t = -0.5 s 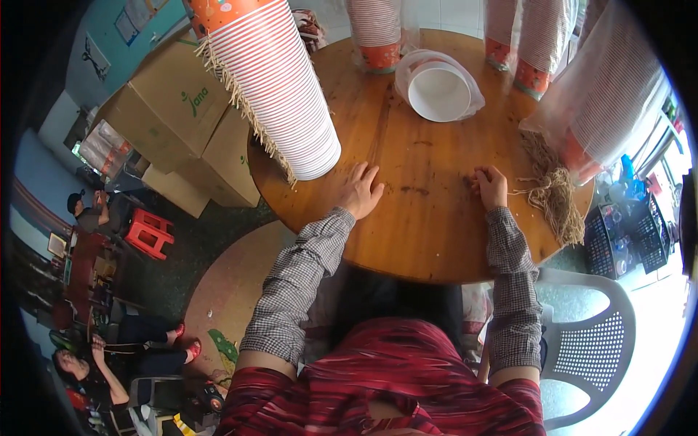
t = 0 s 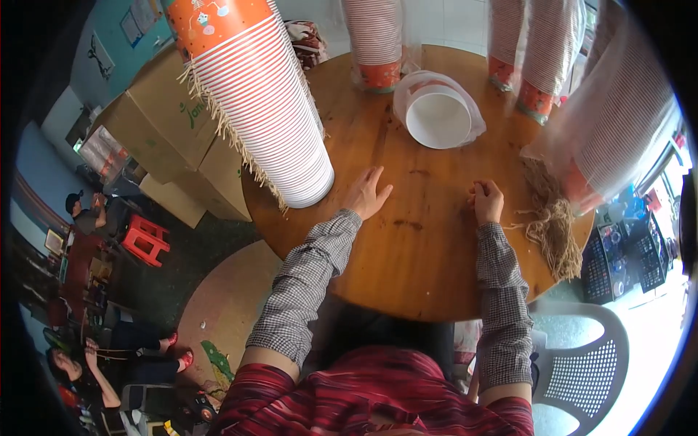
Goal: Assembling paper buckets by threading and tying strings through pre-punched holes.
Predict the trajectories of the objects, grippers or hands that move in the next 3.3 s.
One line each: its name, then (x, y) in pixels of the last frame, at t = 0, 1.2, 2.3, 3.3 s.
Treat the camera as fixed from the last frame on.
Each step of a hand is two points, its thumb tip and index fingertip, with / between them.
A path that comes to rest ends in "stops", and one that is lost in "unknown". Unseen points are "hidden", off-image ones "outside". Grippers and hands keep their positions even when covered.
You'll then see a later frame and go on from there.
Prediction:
tall stack of orange paper buckets with strings: (257, 104) (264, 106) (269, 108) (273, 103)
left hand: (390, 185)/(380, 164) (223, 95)/(213, 79) (242, 86)/(217, 74) (254, 72)/(237, 55)
right hand: (479, 183)/(476, 183) (231, 33)/outside (226, 33)/(257, 9) (226, 44)/outside

